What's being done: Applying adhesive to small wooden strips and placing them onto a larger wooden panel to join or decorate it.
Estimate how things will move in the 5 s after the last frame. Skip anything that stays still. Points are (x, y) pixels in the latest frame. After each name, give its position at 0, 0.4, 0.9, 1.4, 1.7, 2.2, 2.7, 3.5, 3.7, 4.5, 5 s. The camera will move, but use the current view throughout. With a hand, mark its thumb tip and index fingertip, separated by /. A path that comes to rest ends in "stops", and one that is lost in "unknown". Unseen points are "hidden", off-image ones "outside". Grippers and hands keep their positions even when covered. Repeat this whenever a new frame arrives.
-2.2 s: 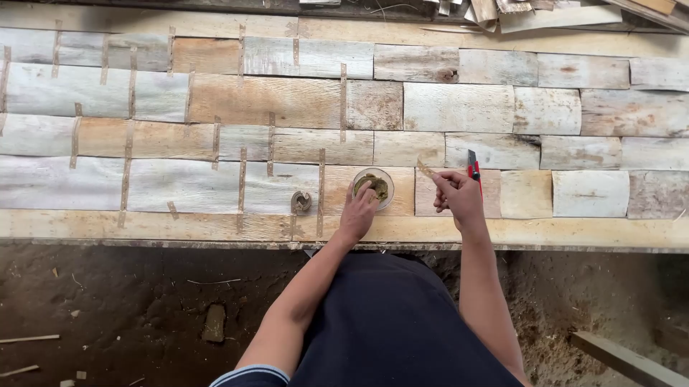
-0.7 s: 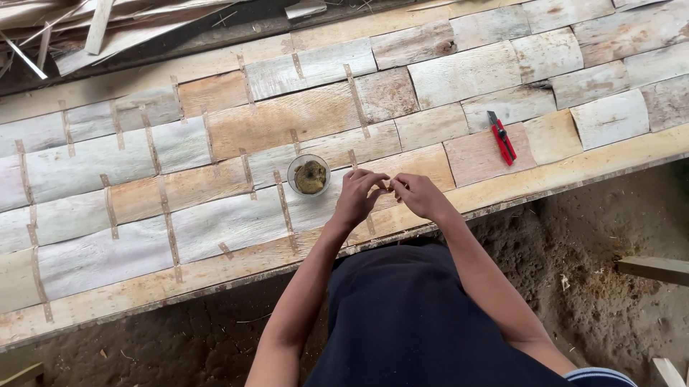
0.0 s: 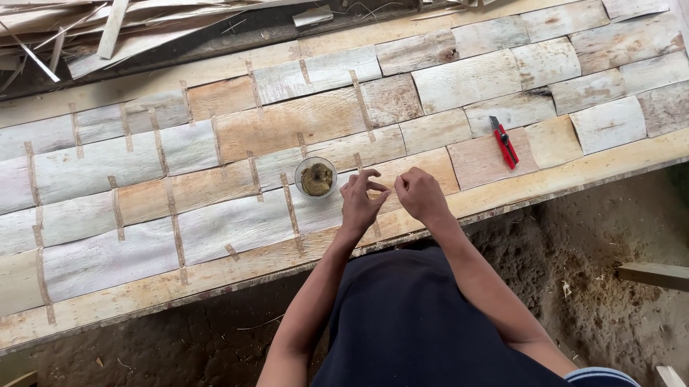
strip of brown perforated tape: (390, 189) (386, 182) (386, 178) (388, 180) (390, 181) (397, 181) (413, 170) (413, 148) (410, 145) stops
left hand: (389, 194)/(380, 177) (386, 186)/(369, 168) (386, 182)/(370, 165) (379, 192)/(375, 166) (381, 194)/(381, 170) (383, 198)/(384, 174) (406, 201)/(396, 177) (418, 178)/(408, 173) (417, 172)/(406, 172) (411, 168)/(401, 170) (411, 167)/(400, 169)
right hand: (397, 180)/(402, 188) (392, 183)/(391, 177) (389, 181)/(389, 178) (399, 178)/(398, 175) (401, 179)/(400, 177) (414, 171)/(414, 168) (427, 150)/(428, 146) (412, 130)/(411, 126) (406, 127)/(405, 124) (399, 126)/(396, 123) (399, 125)/(396, 122)

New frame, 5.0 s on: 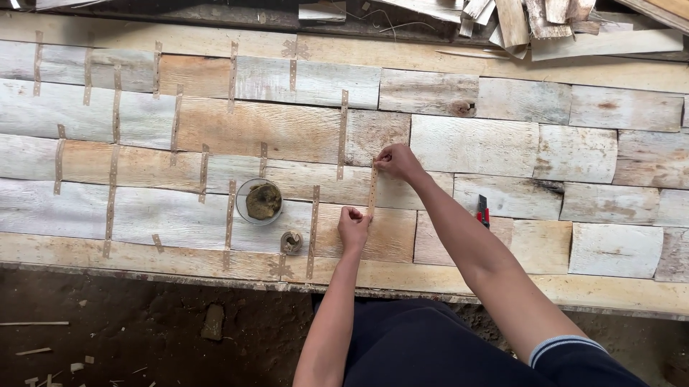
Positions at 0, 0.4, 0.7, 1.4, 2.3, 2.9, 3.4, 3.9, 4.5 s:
left hand: (370, 216)/(358, 214) (371, 217)/(359, 215) (372, 216)/(359, 215) (372, 216)/(360, 215) (372, 217)/(360, 217) (372, 217)/(360, 217) (372, 217)/(360, 216) (373, 217)/(360, 216) (367, 241)/(372, 216)
right hand: (376, 167)/(374, 162) (375, 167)/(374, 162) (374, 167)/(374, 162) (375, 166)/(377, 163) (381, 159)/(381, 156) (394, 187)/(372, 171) (391, 203)/(371, 186) (389, 219)/(369, 208) (392, 227)/(370, 210)

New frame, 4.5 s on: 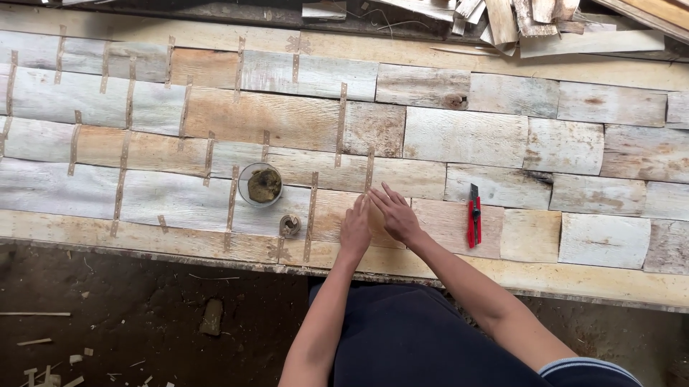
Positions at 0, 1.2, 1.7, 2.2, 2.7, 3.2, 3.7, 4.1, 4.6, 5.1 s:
right hand: (388, 211)/(367, 194) (382, 207)/(365, 182) (377, 192)/(366, 167) (388, 193)/(372, 167) (384, 176)/(368, 159) (386, 177)/(369, 157) (384, 175)/(369, 156) (383, 172)/(370, 156) (379, 171)/(368, 157) (385, 173)/(370, 154)

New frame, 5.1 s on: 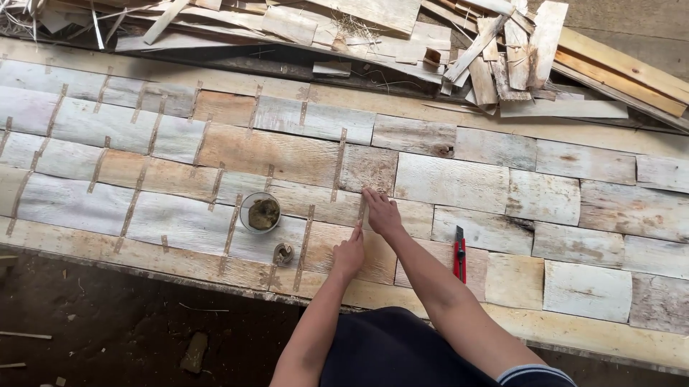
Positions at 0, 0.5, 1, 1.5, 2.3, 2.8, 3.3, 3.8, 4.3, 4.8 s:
clear round cup with brown sponge: (261, 213) (261, 213) (261, 213) (261, 213) (269, 211) (259, 217) (266, 216) (312, 240) (352, 262) (353, 267)
red utility knife: (459, 255) (459, 255) (459, 255) (462, 250) (470, 267) stops
small roll of brown tape: (283, 255) (283, 255) (283, 255) (283, 255) (283, 255) (279, 261) (307, 264) (360, 262) (390, 264) (398, 260)
left hand: (356, 250)/(361, 230) (354, 257)/(360, 233) (353, 253)/(359, 246) (331, 241)/(327, 253) (260, 225)/(252, 221) (245, 233)/(248, 226) (250, 232)/(248, 220) (292, 249)/(295, 232) (334, 269)/(338, 252) (338, 276)/(336, 261)
right hand: (375, 209)/(363, 191) (374, 208)/(363, 188) (432, 229)/(431, 236) (458, 265)/(469, 256) (293, 271)/(281, 244) (281, 267)/(276, 259) (291, 273)/(298, 267) (352, 261)/(357, 261) (382, 272)/(394, 263) (394, 269)/(403, 259)

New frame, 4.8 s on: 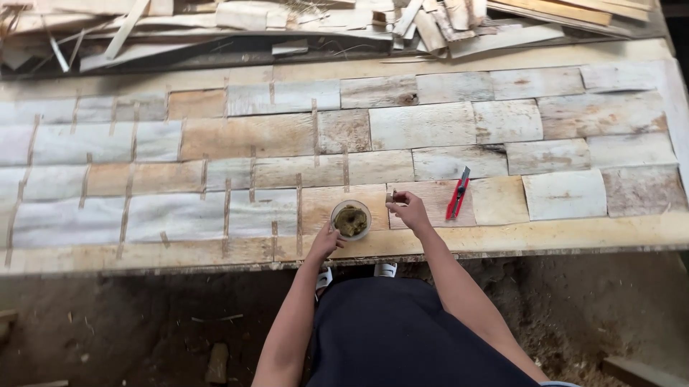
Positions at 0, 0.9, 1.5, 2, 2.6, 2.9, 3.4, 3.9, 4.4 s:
small roll of brown tape: (390, 201) (354, 221) (342, 222) stops
left hand: (337, 229)/(332, 218) (364, 240)/(350, 212) (331, 227)/(343, 210) (340, 244)/(341, 213) (344, 227)/(346, 215) (346, 225)/(346, 207) (341, 227)/(342, 206) (341, 221)/(344, 210) (342, 226)/(345, 215)
right hand: (386, 205)/(393, 195) (355, 233)/(358, 221) (349, 225)/(352, 210) (332, 227)/(331, 210) (345, 220)/(348, 214) (341, 219)/(344, 211) (343, 209)/(346, 207) (337, 215)/(339, 204) (339, 208)/(344, 203)

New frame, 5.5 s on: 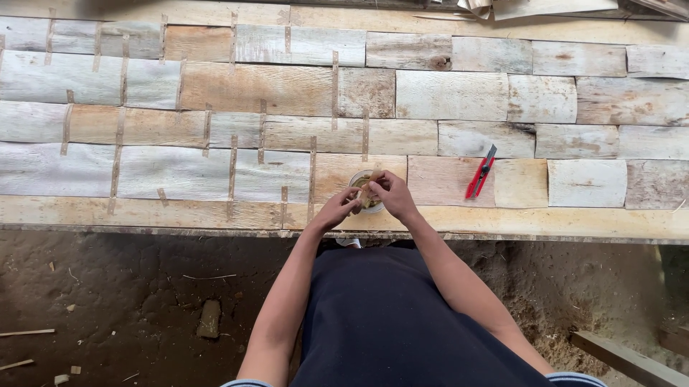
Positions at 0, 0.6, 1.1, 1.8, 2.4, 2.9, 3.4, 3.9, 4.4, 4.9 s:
small roll of brown tape: (362, 198) (363, 211) (363, 216) (330, 221) (321, 215) (323, 213) (327, 200) (340, 202) (361, 204) (347, 193)
strip of brown perforated tape: hidden (379, 185) (388, 178) (345, 180) (335, 177) (339, 174) (333, 191) (344, 183) (367, 177) (415, 170)
left hand: (362, 200)/(363, 192) (371, 198)/(376, 202) (374, 204)/(374, 214) (331, 211)/(336, 218) (325, 211)/(330, 217) (325, 206)/(331, 208) (331, 196)/(332, 193) (347, 201)/(347, 203) (365, 198)/(368, 201) (347, 188)/(350, 189)
right hand: (368, 183)/(369, 181) (382, 175)/(381, 175) (394, 159)/(395, 156) (353, 157)/(354, 154) (346, 148)/(346, 144) (348, 143)/(352, 138) (329, 195)/(334, 195) (342, 200)/(345, 196) (362, 200)/(367, 192) (412, 187)/(417, 183)

